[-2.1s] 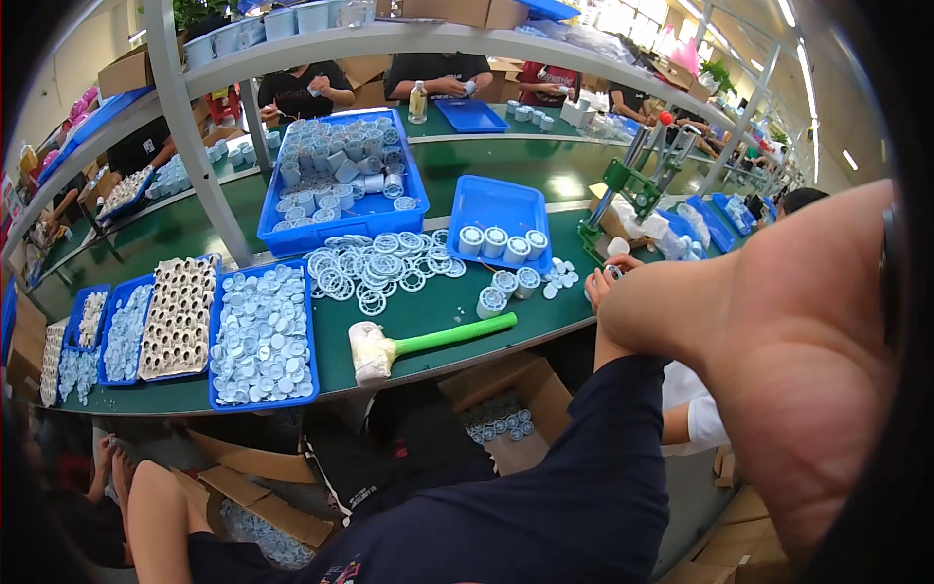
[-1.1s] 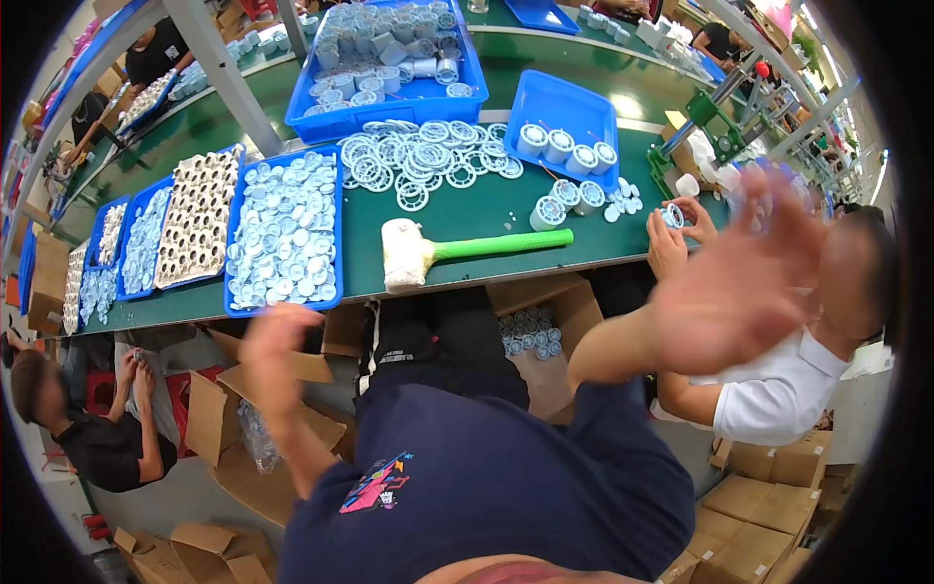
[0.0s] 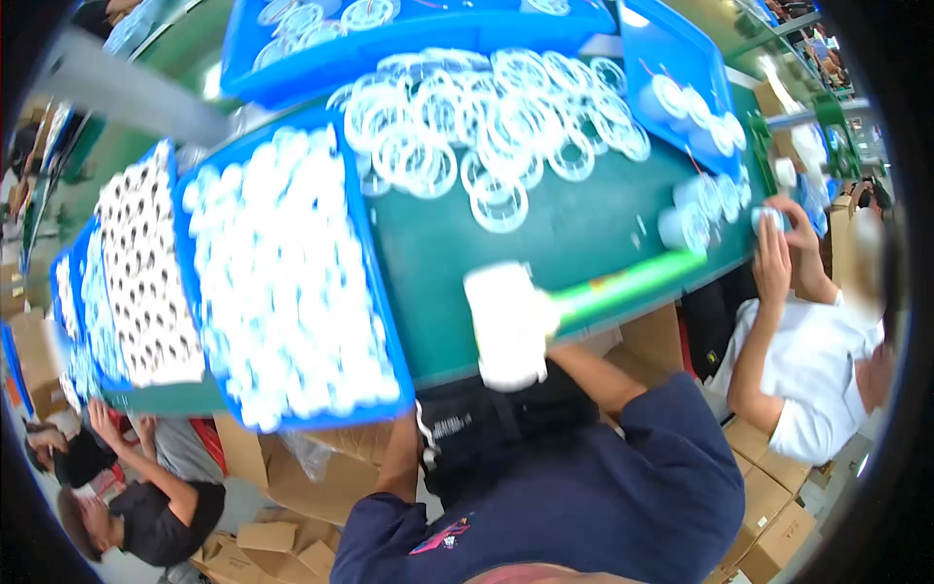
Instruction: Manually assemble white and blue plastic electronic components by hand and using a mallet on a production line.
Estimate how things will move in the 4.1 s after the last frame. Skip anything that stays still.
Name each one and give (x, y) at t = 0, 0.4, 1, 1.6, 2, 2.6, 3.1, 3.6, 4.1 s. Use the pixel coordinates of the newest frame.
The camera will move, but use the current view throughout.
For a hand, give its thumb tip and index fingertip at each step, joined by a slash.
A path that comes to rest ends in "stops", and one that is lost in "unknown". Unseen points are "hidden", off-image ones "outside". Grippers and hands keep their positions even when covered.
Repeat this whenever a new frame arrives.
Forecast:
green-handled mallet with wrapped white head: (552, 312) (552, 312) (552, 312) (552, 312) (552, 312) (552, 312) (552, 312) (527, 311) (556, 347)
bunch of pale blue cylindrical housings: hidden hidden hidden hidden outside (329, 3) outside (336, 1) outside
left hand: (389, 346)/(398, 339) (388, 309)/(397, 304) (418, 425)/(429, 407) (307, 10)/outside (307, 9)/outside (301, 8)/outside (292, 2)/outside (305, 17)/outside outside
right hand: (537, 288)/(537, 272) (574, 280)/(578, 263) (524, 307)/(560, 278) (513, 294)/(559, 269) (509, 301)/(555, 271) (514, 305)/(548, 275) (552, 352)/(547, 326) (534, 303)/(523, 284) (551, 334)/(547, 315)

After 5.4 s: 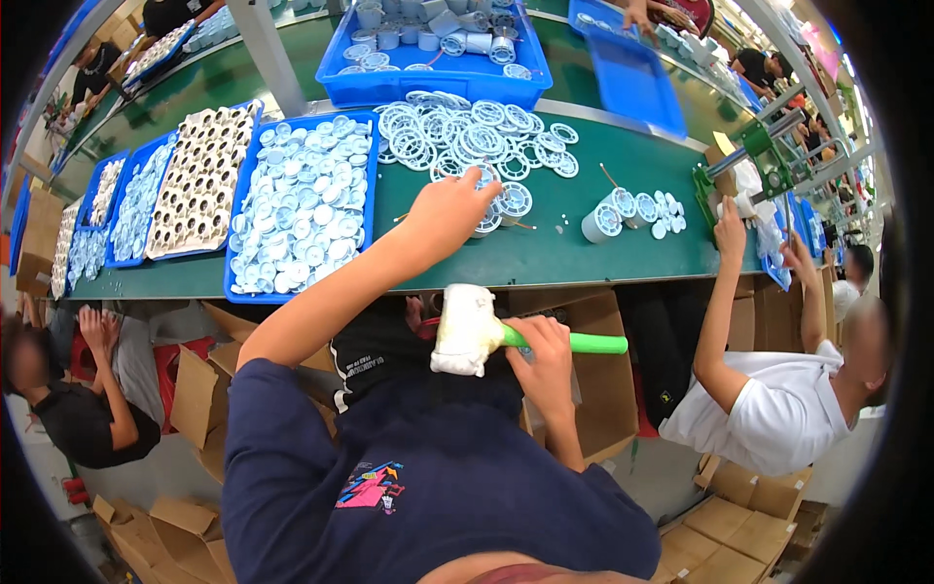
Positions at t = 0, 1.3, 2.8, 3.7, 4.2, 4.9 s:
green-handled mallet with wrapped white head: (504, 333) (450, 245) (453, 241) (514, 312) (560, 269) (544, 184)
pale blue cylindrical housing with wire: hidden (480, 208) (480, 208) (396, 200) (438, 247) (436, 250)
small pale blue round cap: hidden hidden (505, 242) (580, 331) (601, 307) (481, 234)
left hand: (472, 210)/(494, 189) (404, 318)/(406, 303) (477, 250)/(473, 207) (427, 216)/(393, 174) (455, 262)/(432, 224) (453, 266)/(422, 215)
right hand: (509, 346)/(508, 323) (460, 263)/(466, 237) (509, 250)/(515, 236) (595, 325)/(592, 326) (614, 303)/(613, 308) (488, 229)/(494, 218)

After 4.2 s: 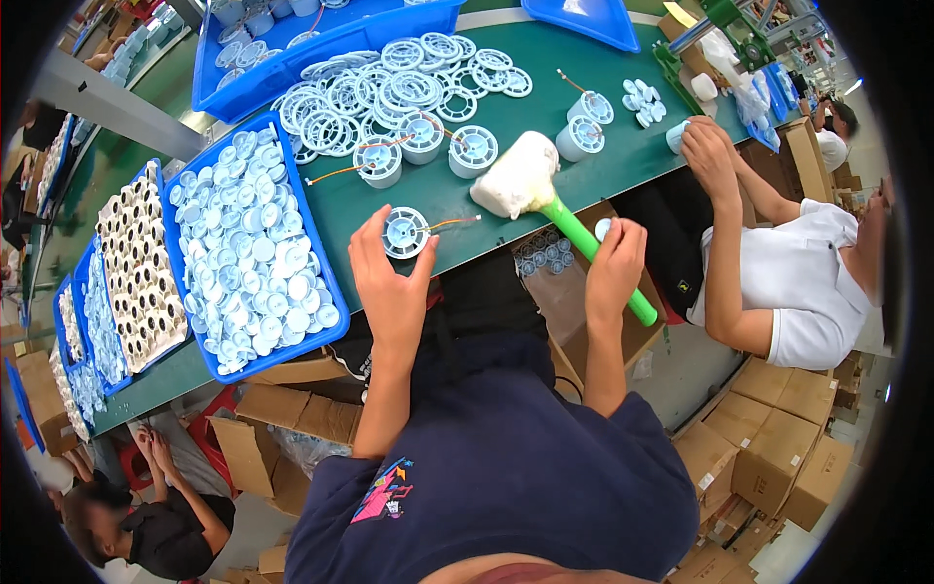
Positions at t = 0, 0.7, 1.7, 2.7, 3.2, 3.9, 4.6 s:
green-handled mallet with wrapped white head: (547, 201) (502, 120) stops
small pale blue round cap: (604, 229) (448, 207) (407, 233) (413, 233) (413, 236) (405, 237) (413, 236)
pale blue slotted plastic ring: hidden hidden hidden (402, 98) (367, 50) (475, 193) (410, 236)
right hand: (616, 222)/(617, 225) (453, 196)/(456, 183) (404, 90)/(420, 77) (392, 105)/(396, 88) (385, 64)/(392, 59) (472, 219)/(489, 177) (422, 266)/(413, 209)

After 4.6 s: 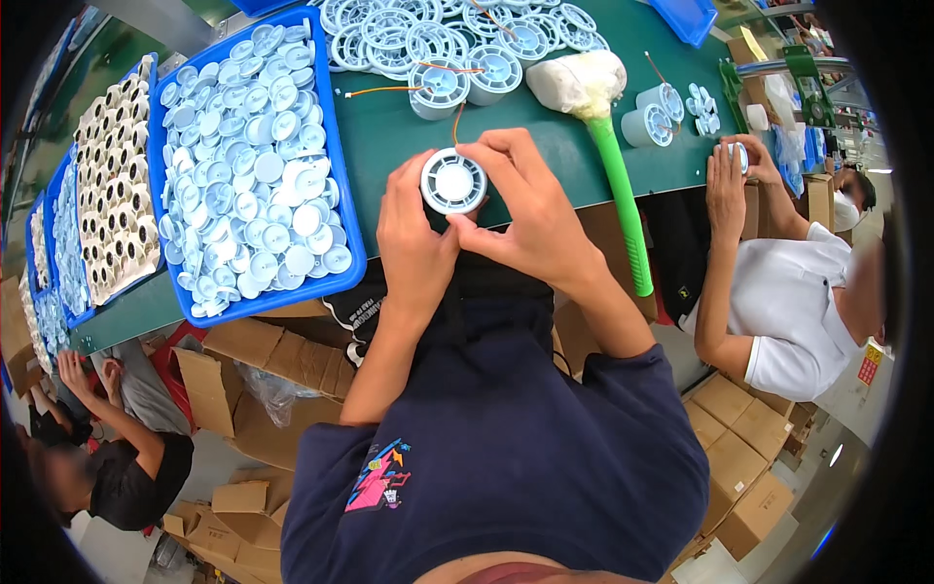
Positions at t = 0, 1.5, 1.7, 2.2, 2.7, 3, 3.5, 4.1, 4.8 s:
green-handled mallet with wrapped white head: (595, 117) (575, 145) (589, 194) (529, 254) (536, 121) (600, 160) (559, 176) (556, 155) (562, 162)
pale blue cylindrical housing with wire: (454, 184) (472, 175) (478, 176) (473, 169) (476, 171) (471, 182) (651, 23) (650, 14) (650, 14)
pale blue slotted plastic ring: (454, 181) (472, 175) (478, 176) (476, 165) (482, 167) (475, 178) (653, 22) hidden hidden
left hand: (465, 207)/(430, 156) (496, 206)/(445, 136) (487, 203)/(447, 133) (470, 194)/(397, 132) (491, 197)/(400, 130) (484, 208)/(448, 153) (647, 49)/outside (695, 51)/(689, 5) (461, 124)/(406, 83)
right hand: (459, 218)/(468, 150) (604, 177)/(587, 175) (605, 228)/(601, 207) (554, 275)/(550, 210) (564, 162)/(575, 135) (610, 198)/(613, 173) (552, 197)/(565, 160) (551, 182)/(564, 146) (337, 132)/(319, 130)

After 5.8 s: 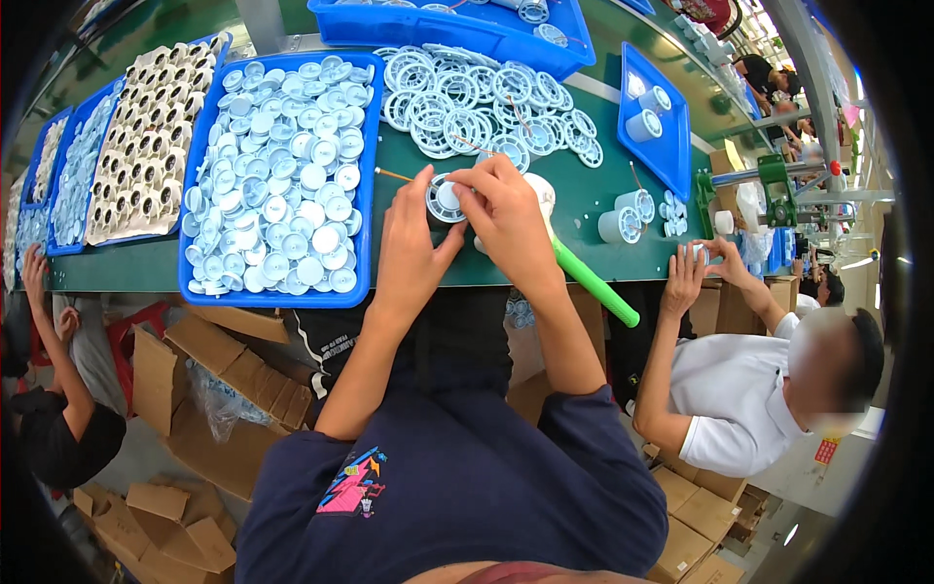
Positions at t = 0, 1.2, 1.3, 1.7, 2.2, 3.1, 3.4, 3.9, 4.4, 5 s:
green-handled mallet with wrapped white head: (552, 241) (552, 241) (552, 241) (552, 241) (552, 241) (552, 241) (537, 243) (553, 216) (523, 289) (486, 172)
pale blue cylindrical housing with wire: (444, 200) (439, 204) (437, 206) (441, 219) (446, 220) (447, 219) (452, 218) (457, 218) (455, 216) (462, 221)
small pale blue round cap: (450, 194) (438, 201) (437, 202) (444, 216) hidden hidden hidden hidden hidden hidden
pale blue slotted plastic ring: hidden (534, 222) (533, 221) (464, 214) (446, 217) (447, 219) (453, 218) (459, 218) (461, 213) (468, 218)
left hand: (460, 226)/(432, 171) (450, 228)/(421, 176) (449, 230)/(420, 178) (451, 246)/(420, 190) (451, 246)/(422, 194) (466, 243)/(430, 193) (467, 245)/(435, 190) (468, 246)/(441, 185) (464, 246)/(410, 171) (473, 248)/(405, 169)
right hand: (459, 194)/(452, 182) (532, 243)/(546, 207) (526, 246)/(545, 209) (459, 246)/(484, 191) (439, 245)/(460, 196) (490, 240)/(513, 196) (530, 267)/(556, 224) (566, 227)/(545, 228) (534, 311)/(538, 256) (513, 202)/(516, 161)

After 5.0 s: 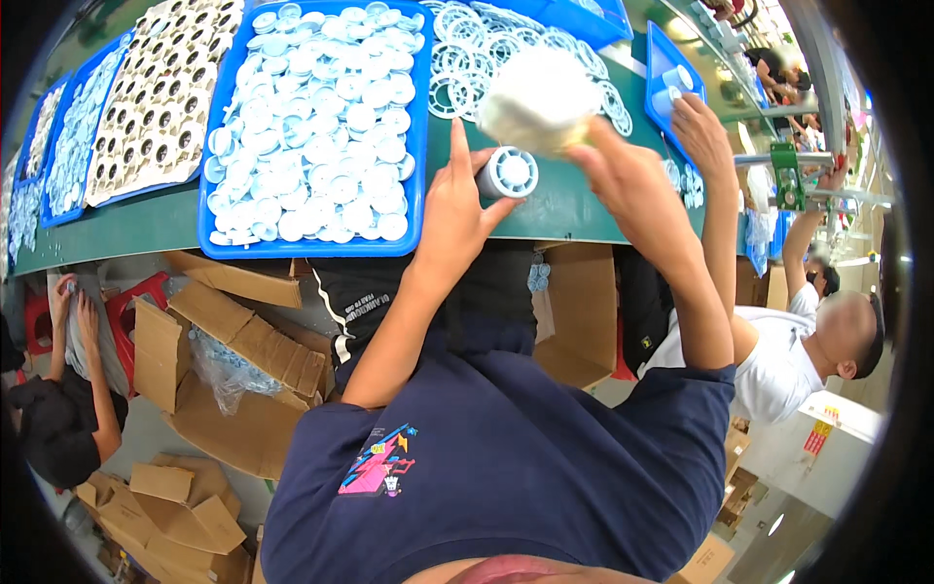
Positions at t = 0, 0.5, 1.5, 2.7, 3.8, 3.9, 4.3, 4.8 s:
green-handled mallet with wrapped white head: (562, 120) (611, 220) (614, 194) (652, 159) stops
pale blue cylindrical housing with wire: (508, 174) (504, 174) (668, 105) stops
pale blue cylindrical housing with wire: (546, 116) (546, 116) (546, 116) (546, 116) (507, 165) (510, 169) stops
small pale blue round cap: hidden hidden hidden hidden (539, 154) (527, 166) stops
left hand: (515, 202)/(453, 118) (526, 205)/(487, 134) (648, 107)/(650, 81) (515, 196)/(512, 120) (513, 193)/(511, 139) (511, 190)/(514, 133) (512, 192)/(516, 125) (519, 197)/(506, 147)
right hand: (571, 155)/(570, 117) (583, 240)/(600, 195) (541, 218)/(556, 180) (555, 150)/(556, 131) (546, 148)/(532, 136) (536, 161)/(523, 147) (525, 160)/(518, 146) (515, 112)/(516, 95)

